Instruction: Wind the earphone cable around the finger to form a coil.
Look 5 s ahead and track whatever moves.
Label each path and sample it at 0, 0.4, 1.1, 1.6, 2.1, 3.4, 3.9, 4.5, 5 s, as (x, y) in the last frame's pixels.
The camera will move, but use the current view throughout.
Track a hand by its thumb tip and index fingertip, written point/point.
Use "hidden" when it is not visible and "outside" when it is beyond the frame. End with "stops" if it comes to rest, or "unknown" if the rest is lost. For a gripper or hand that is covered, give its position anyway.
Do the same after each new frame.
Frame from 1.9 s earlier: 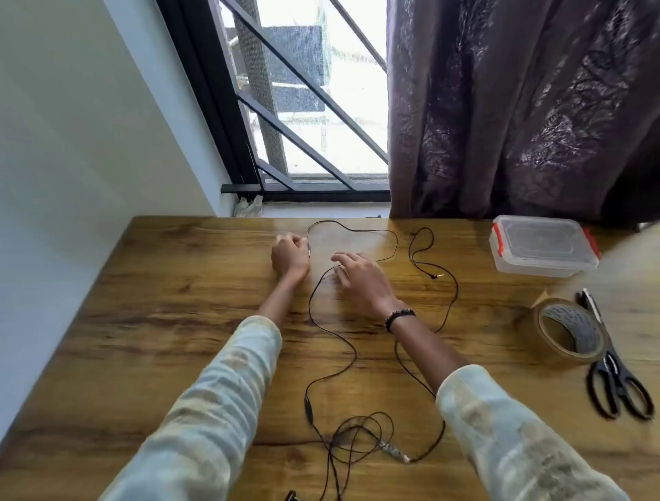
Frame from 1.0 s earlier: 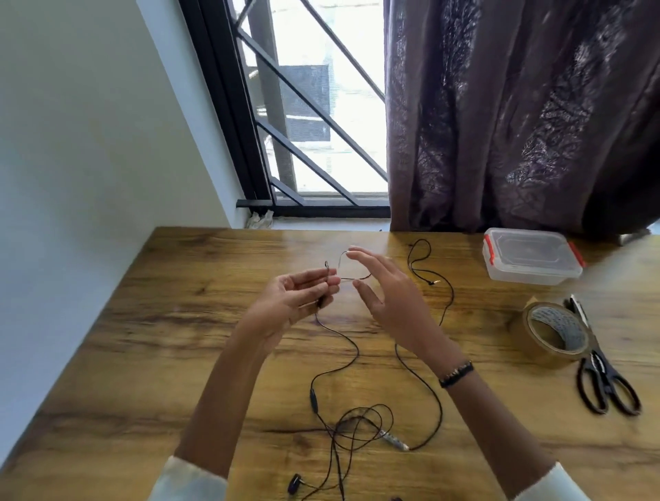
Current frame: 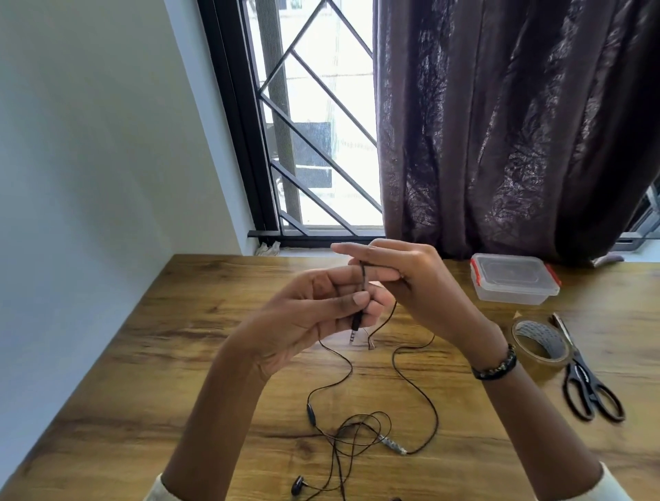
black wired earphones: (351, 367) (351, 363) (361, 310) (373, 286) (375, 269) (378, 278) (381, 276) (372, 274) (354, 256)
left hand: (364, 300)/(395, 277) (364, 273)/(392, 238) (352, 277)/(371, 237) (369, 292)/(402, 256) (375, 283)/(411, 261) (374, 287)/(402, 274) (376, 284)/(411, 277) (372, 277)/(409, 256) (353, 264)/(375, 229)
right hand: (367, 265)/(338, 238) (366, 271)/(365, 291) (355, 313)/(349, 308) (385, 224)/(379, 232) (393, 221)/(387, 237) (392, 257)/(386, 269) (391, 238)/(389, 252) (380, 259)/(366, 276) (361, 308)/(356, 318)

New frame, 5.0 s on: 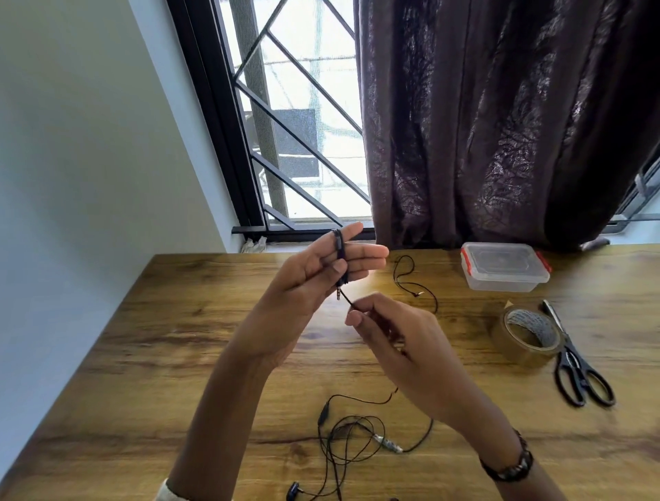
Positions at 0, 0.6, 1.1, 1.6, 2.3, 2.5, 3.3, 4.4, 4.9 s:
black wired earphones: (341, 258) (357, 279) (345, 270) (373, 294) (344, 260) (342, 263) (361, 308) (343, 266) (360, 291)
left hand: (340, 266)/(363, 228) (356, 283)/(388, 261) (347, 272)/(372, 247) (368, 296)/(411, 267) (344, 268)/(365, 234) (343, 271)/(361, 235) (360, 297)/(398, 292) (346, 276)/(363, 237) (358, 291)/(386, 281)
right hand: (350, 316)/(345, 324) (387, 253)/(381, 259) (389, 288)/(375, 284) (386, 234)/(383, 242) (355, 314)/(347, 329) (354, 322)/(349, 339) (375, 260)/(373, 270) (357, 315)/(352, 331) (384, 285)/(383, 300)

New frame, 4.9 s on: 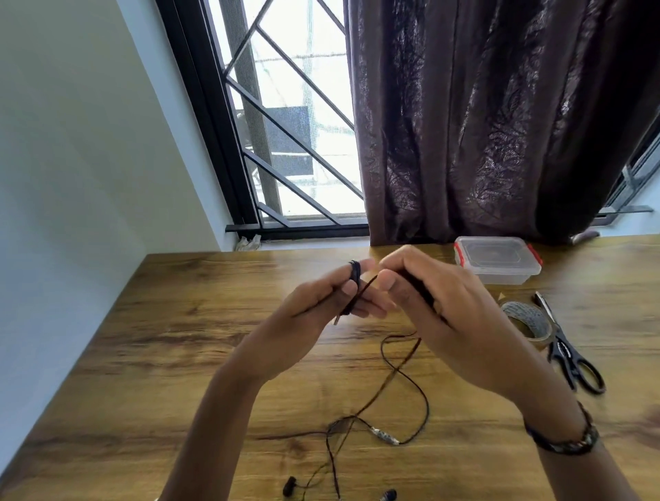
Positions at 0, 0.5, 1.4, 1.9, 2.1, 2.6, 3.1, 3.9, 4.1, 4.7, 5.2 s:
black wired earphones: (354, 284) (359, 294) (338, 257) (357, 289) (367, 297) (360, 293) (346, 281) (356, 294) (360, 300) (363, 296) (348, 282)
left hand: (352, 285)/(379, 274) (359, 299)/(397, 289) (342, 262)/(363, 232) (356, 290)/(383, 285) (364, 298)/(399, 291) (361, 295)/(403, 289) (347, 276)/(365, 249) (356, 298)/(379, 296) (357, 303)/(384, 302) (347, 288)/(381, 286) (335, 272)/(356, 261)
right hand: (377, 277)/(376, 292) (378, 251)/(377, 264) (342, 314)/(338, 330) (382, 272)/(380, 288) (383, 260)/(383, 276) (383, 271)/(368, 286) (353, 318)/(345, 335) (374, 285)/(373, 303) (373, 270)/(371, 287) (372, 274)/(365, 289) (356, 318)/(347, 332)

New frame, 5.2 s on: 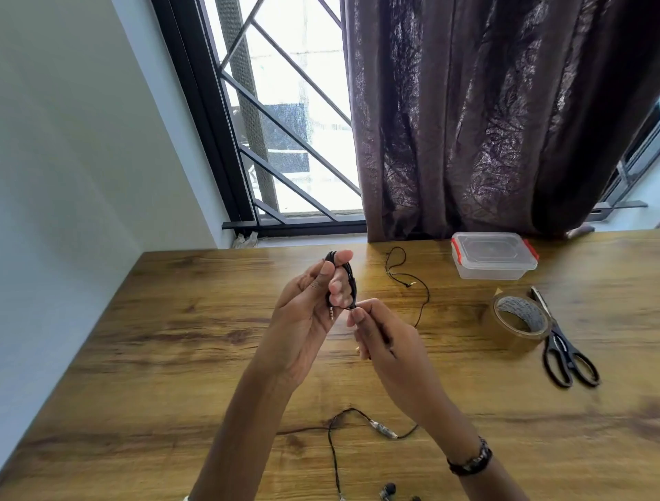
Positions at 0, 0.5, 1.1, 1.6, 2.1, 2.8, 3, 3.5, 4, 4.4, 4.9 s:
black wired earphones: (346, 277) (342, 277) (345, 295) (339, 297) (326, 286) (325, 284) (327, 289) (331, 297) (329, 289) (332, 275) (336, 286)
left hand: (333, 267)/(355, 256) (332, 265)/(354, 263) (352, 287)/(374, 295) (345, 287)/(367, 287) (328, 272)/(351, 282) (324, 268)/(339, 288) (321, 264)/(337, 282) (338, 278)/(362, 286) (327, 277)/(352, 282) (317, 263)/(339, 285) (330, 263)/(341, 287)
right hand: (354, 313)/(345, 328) (343, 331)/(334, 347) (352, 323)/(342, 312) (359, 339)/(343, 325) (356, 343)/(346, 329) (357, 346)/(347, 335) (348, 362)/(336, 350) (334, 341)/(321, 323) (350, 309)/(339, 293) (359, 287)/(357, 279) (346, 289)/(353, 271)

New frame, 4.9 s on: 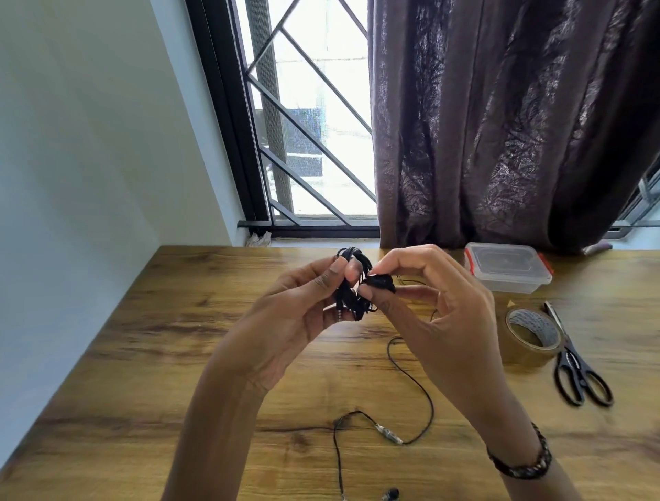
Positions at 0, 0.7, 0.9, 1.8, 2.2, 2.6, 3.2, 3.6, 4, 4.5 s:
black wired earphones: (355, 284) (353, 284) (352, 279) (365, 265) (359, 261) (355, 257) (376, 275) (371, 266) (372, 272) (374, 279)
left hand: (350, 262)/(361, 285) (362, 259)/(360, 290) (355, 250)/(358, 281) (350, 235)/(355, 270) (345, 227)/(361, 266) (343, 231)/(347, 261) (364, 240)/(364, 279) (366, 234)/(356, 277) (368, 238)/(357, 278) (363, 247)/(368, 281)
right hand: (364, 288)/(372, 271) (369, 273)/(357, 241) (371, 263)/(357, 249) (366, 254)/(355, 241) (367, 255)/(353, 251) (378, 277)/(365, 241) (382, 241)/(371, 228) (386, 266)/(376, 249) (395, 273)/(373, 259) (385, 280)/(367, 261)

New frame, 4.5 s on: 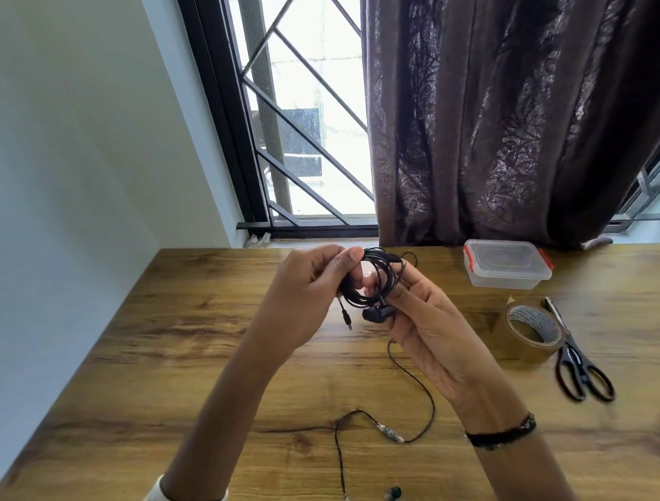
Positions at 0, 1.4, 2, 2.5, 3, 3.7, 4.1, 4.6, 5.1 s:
black wired earphones: (370, 279) (373, 293) (381, 283) (379, 288) (377, 285) (371, 301) (364, 305) (367, 299) (339, 339)
left hand: (358, 246)/(364, 281) (364, 269)/(368, 289) (368, 261)/(380, 276) (364, 262)/(369, 273) (360, 264)/(363, 275) (360, 275)/(364, 293) (349, 279)/(368, 299) (366, 305)/(356, 294) (334, 335)/(331, 326)
right hand: (381, 279)/(363, 261) (404, 264)/(408, 257) (385, 280)/(369, 271) (383, 293)/(371, 274) (364, 295)/(375, 274) (376, 303)/(390, 299) (380, 295)/(377, 282) (380, 298)/(385, 294) (346, 349)/(353, 338)

